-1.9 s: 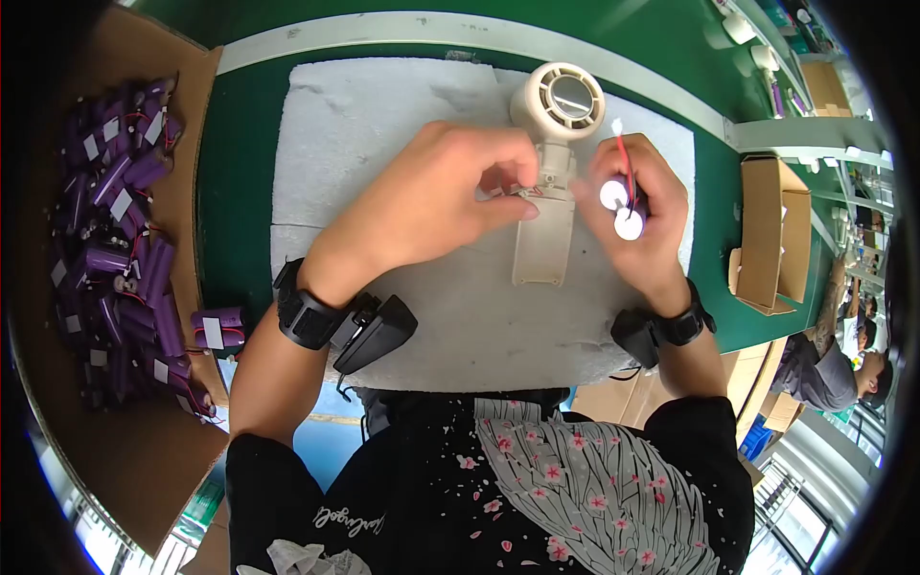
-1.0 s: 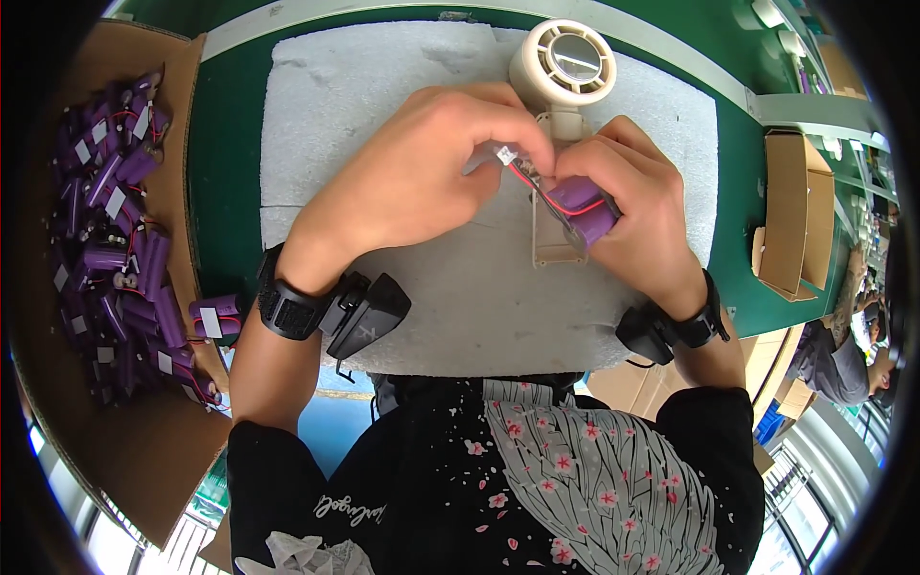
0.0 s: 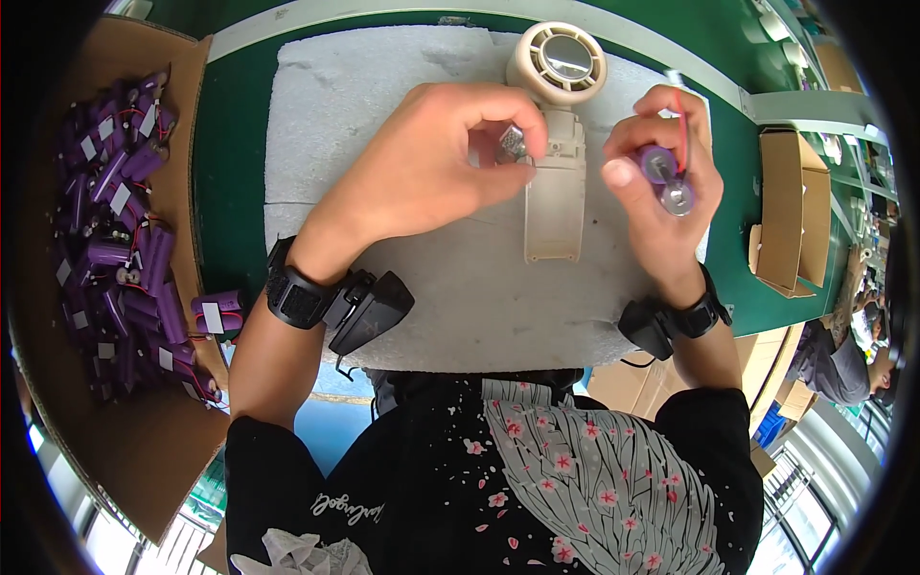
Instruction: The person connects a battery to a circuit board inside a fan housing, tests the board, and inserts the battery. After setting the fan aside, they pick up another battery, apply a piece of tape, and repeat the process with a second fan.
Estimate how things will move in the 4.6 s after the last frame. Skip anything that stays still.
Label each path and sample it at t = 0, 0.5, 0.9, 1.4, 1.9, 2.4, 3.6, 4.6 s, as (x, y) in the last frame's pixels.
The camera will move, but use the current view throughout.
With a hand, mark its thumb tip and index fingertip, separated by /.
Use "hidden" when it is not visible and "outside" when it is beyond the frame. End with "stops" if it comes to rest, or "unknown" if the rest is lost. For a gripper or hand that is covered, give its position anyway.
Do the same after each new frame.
purple battery pack with wires: (667, 180) (636, 178) (627, 190) (623, 187) (618, 186) (619, 184) (617, 187) (608, 183)
small green circuit board: (513, 144) (511, 140) (511, 142) (512, 144) (522, 132) (525, 127) (531, 127) (553, 140)
left hand: (508, 171)/(525, 156) (550, 172)/(532, 154) (539, 154)/(528, 152) (511, 175)/(531, 146) (514, 170)/(538, 132) (520, 166)/(537, 121) (515, 166)/(534, 121) (508, 148)/(555, 114)
right hand: (586, 162)/(620, 147) (576, 162)/(594, 142) (575, 157)/(575, 142) (568, 166)/(566, 152) (563, 169)/(557, 158) (563, 167)/(558, 159) (562, 173)/(557, 161) (556, 157)/(571, 119)

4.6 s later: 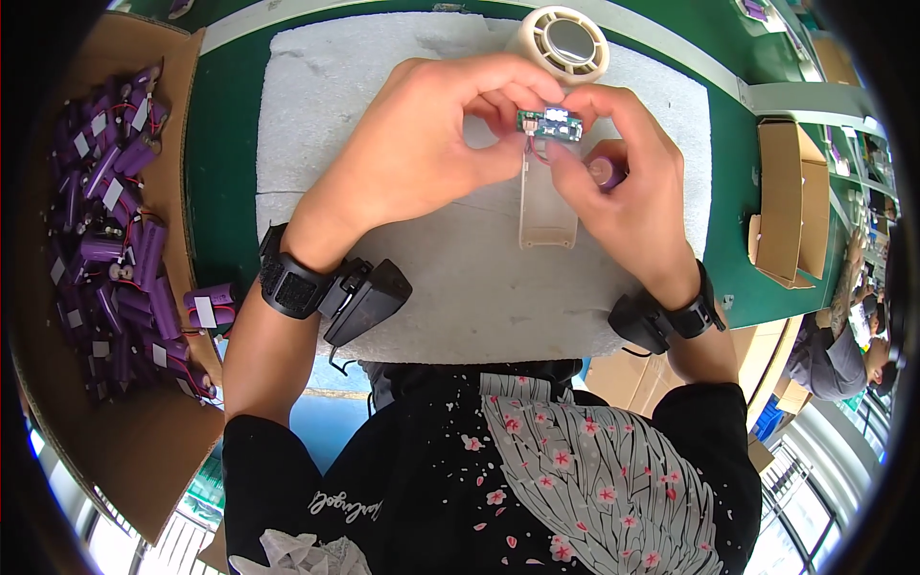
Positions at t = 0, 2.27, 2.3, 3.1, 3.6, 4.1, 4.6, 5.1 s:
cream handheld fan housing: (555, 115) (546, 129) (546, 129) (547, 131) (543, 132) (544, 136) stops
purple battery pack with wires: (608, 170) (618, 153) (618, 153) (621, 149) (614, 155) (614, 164) (610, 171) (617, 163)
left hand: (505, 133)/(553, 99) (517, 141)/(545, 95) (516, 141)/(544, 95) (518, 143)/(502, 131) (523, 159)/(511, 145) (533, 155)/(541, 113) (546, 147)/(571, 103) (535, 151)/(548, 108)

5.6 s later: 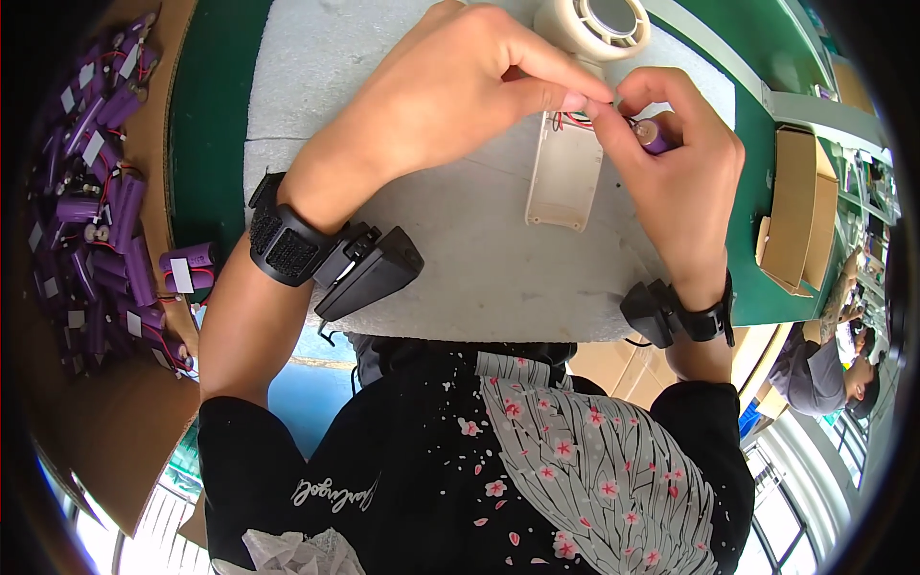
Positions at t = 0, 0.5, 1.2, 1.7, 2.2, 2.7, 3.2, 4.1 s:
cream handheld fan housing: (578, 108) (573, 103) (592, 34) (586, 33) (573, 37) (565, 34) (556, 43) (571, 60)
purple battery pack with wires: (655, 135) (656, 195) (689, 155) (609, 172) (559, 152) (561, 146) (555, 137) (561, 146)
small green circuit board: (582, 105) (573, 93) (550, 80) (557, 82) (560, 85) (563, 87) (553, 85) (536, 81)
left hand: (551, 103)/(579, 91) (550, 109)/(594, 87) (534, 97)/(567, 65) (534, 96)/(564, 69) (528, 89)/(569, 69) (526, 83)/(569, 71) (525, 83)/(568, 67) (533, 135)/(562, 76)
right hand: (603, 100)/(625, 95) (624, 157)/(601, 110) (664, 227)/(587, 96) (587, 257)/(566, 119) (554, 218)/(560, 128) (564, 214)/(556, 138) (559, 201)/(557, 137) (544, 187)/(562, 91)

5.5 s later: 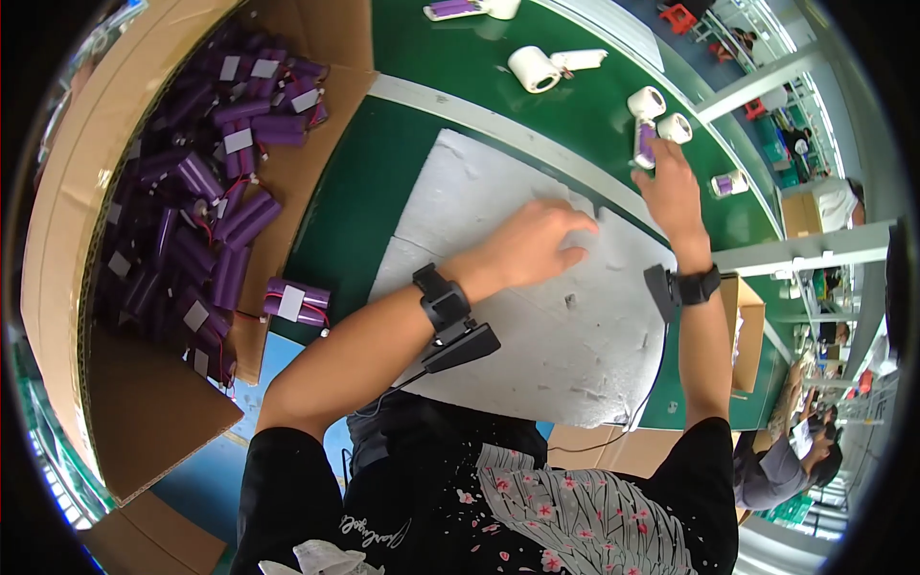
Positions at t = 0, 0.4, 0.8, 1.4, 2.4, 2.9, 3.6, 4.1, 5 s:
cream handheld fan housing: (645, 122) (658, 109) stops
purple battery pack with wires: (645, 142) (662, 128) stops
cream handheld fan housing: (555, 65) (580, 80) (614, 165) (597, 234) (596, 251) (596, 258) (589, 251) stops
purple battery pack with wires: (296, 302) (296, 302) (296, 302) (296, 302) (520, 225) (621, 297) (605, 292) (603, 291) (622, 286)
small green circuit board: hidden hidden hidden hidden hidden (568, 270) (557, 254) (560, 255) (564, 249)
left hand: (583, 252)/(595, 228) (587, 238)/(592, 230) (605, 219)/(602, 186) (583, 295)/(602, 270) unknown
right hand: (642, 175)/(650, 134) (592, 92)/(592, 65) (622, 150)/(622, 147) (432, 311)/(391, 287) (620, 182)/(567, 215) (615, 250)/(615, 272) (571, 281)/(589, 282) (568, 281)/(588, 284) (583, 269)/(584, 260)

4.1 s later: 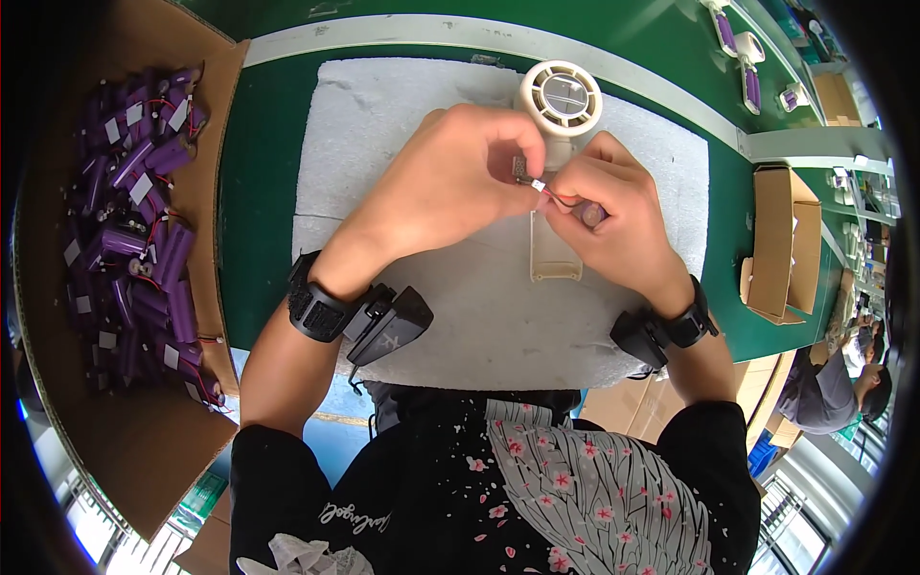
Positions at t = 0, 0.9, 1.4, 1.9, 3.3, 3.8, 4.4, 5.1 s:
purple battery pack with wires: (591, 214) (617, 203) (608, 182) (601, 199) (595, 200) (595, 201) (594, 207) (596, 188)
small green circuit board: (520, 171) (523, 162) (523, 195) hidden (524, 159) (529, 160) (544, 162) (554, 167)
left hand: (532, 202)/(521, 180) (540, 191)/(529, 177) (545, 178)/(543, 179) (531, 177)/(538, 172) (518, 187)/(531, 143) (527, 188)/(535, 150) (519, 183)/(555, 141) (520, 176)/(543, 145)
right hand: (545, 202)/(571, 205) (559, 184)/(558, 171) (561, 187)/(557, 172) (551, 185)/(549, 175) (546, 193)/(544, 182) (549, 191)/(547, 181) (547, 195)/(550, 184) (544, 180)/(576, 156)

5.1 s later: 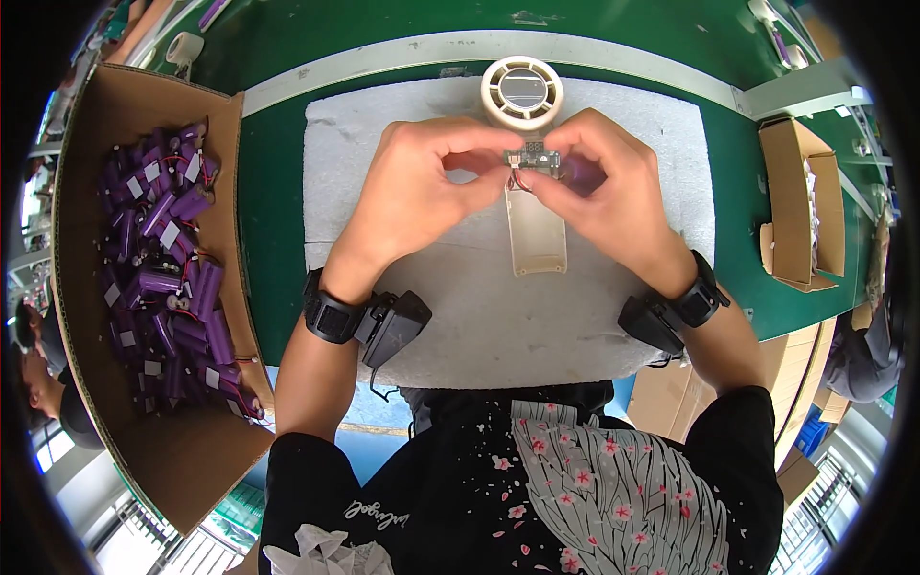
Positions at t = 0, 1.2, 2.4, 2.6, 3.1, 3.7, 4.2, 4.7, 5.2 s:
purple battery pack with wires: (579, 172) (581, 173) (592, 181) (593, 182) (596, 172) (596, 173) (598, 164) (619, 220) (613, 185)
left hand: (502, 175)/(518, 140) (495, 174)/(521, 149) (517, 199)/(509, 162) (516, 200)/(508, 161) (512, 194)/(511, 161) (515, 190)/(516, 158) (511, 185)/(555, 153) (513, 182)/(559, 148) (507, 170)/(554, 142)
right hand: (526, 174)/(552, 144) (532, 176)/(530, 131) (549, 174)/(536, 153) (550, 175)/(538, 153) (547, 172)/(537, 151) (545, 163)/(545, 148) (545, 164)/(560, 156) (588, 237)/(556, 152) (606, 193)/(564, 143)

